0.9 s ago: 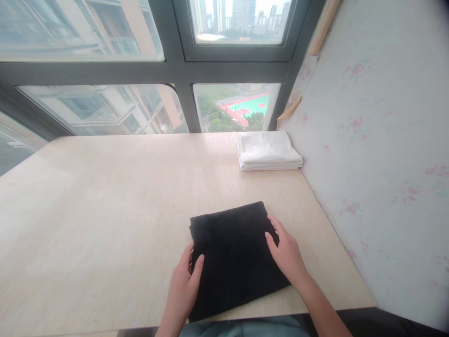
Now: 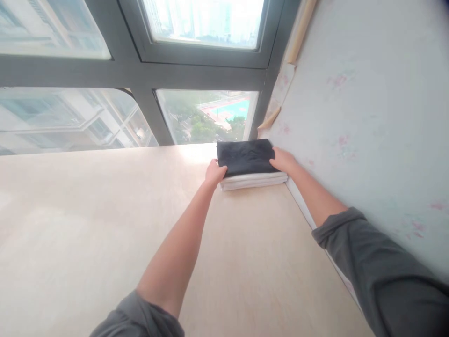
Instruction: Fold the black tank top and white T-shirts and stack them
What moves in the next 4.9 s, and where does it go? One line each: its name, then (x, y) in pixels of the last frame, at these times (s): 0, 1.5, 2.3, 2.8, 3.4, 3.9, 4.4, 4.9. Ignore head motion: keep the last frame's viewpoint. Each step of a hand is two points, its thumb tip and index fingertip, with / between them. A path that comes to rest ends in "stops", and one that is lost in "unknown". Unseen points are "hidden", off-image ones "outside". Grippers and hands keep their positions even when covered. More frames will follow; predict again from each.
black tank top: (245, 157) (248, 161) (251, 163) stops
left hand: (227, 166)/(221, 158) (235, 192)/(228, 174) (254, 200)/(256, 179) (253, 201)/(256, 182) (238, 154)/(232, 146) (215, 173)/(213, 166) (213, 294)/(220, 301) (190, 291)/(189, 313)
right hand: (273, 157)/(274, 147) (272, 168)/(272, 161) (260, 192)/(259, 176) (260, 192)/(259, 177) (255, 151)/(257, 144) (270, 160)/(266, 155) (220, 291)/(224, 308) (196, 302)/(207, 323)

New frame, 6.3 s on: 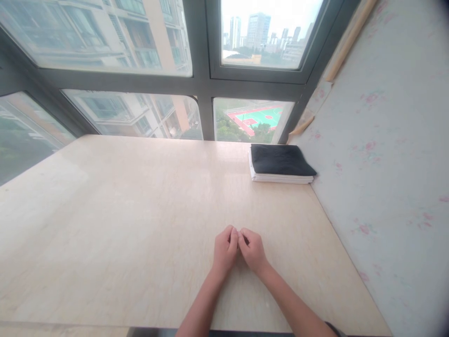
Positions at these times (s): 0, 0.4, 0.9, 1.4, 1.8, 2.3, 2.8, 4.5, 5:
black tank top: (281, 160) (281, 160) (281, 160) (281, 160) (281, 160) (277, 159) (276, 158) (208, 222) (141, 174)
right hand: (239, 233)/(245, 246) (239, 233)/(244, 246) (239, 234)/(244, 247) (240, 231)/(240, 242) (285, 163)/(279, 161) (281, 163)/(278, 161) (286, 158)/(284, 159) (189, 147)/(194, 149) outside/(146, 20)

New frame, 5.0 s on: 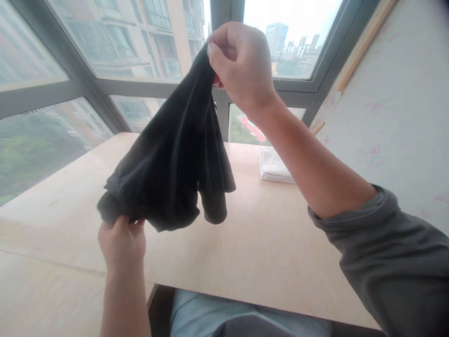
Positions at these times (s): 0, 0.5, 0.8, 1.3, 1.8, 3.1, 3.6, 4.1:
black tank top: (175, 159) (163, 190) (167, 206) stops
cream-white T-shirt: (275, 164) (275, 164) (275, 164) (284, 163) (286, 164) (253, 145) (203, 133) (172, 199)
left hand: (137, 207)/(126, 202) (149, 220)/(139, 214) (177, 237)/(176, 230) (219, 229)/(219, 231) (219, 229)/(219, 234) (218, 231)/(220, 233) stops
right hand: (198, 51)/(203, 58) (125, 115)/(124, 109) (250, 148)/(244, 149) (291, 169)/(287, 164) (289, 166)/(288, 169) (295, 38)/(304, 35) outside (198, 176)/(193, 180)

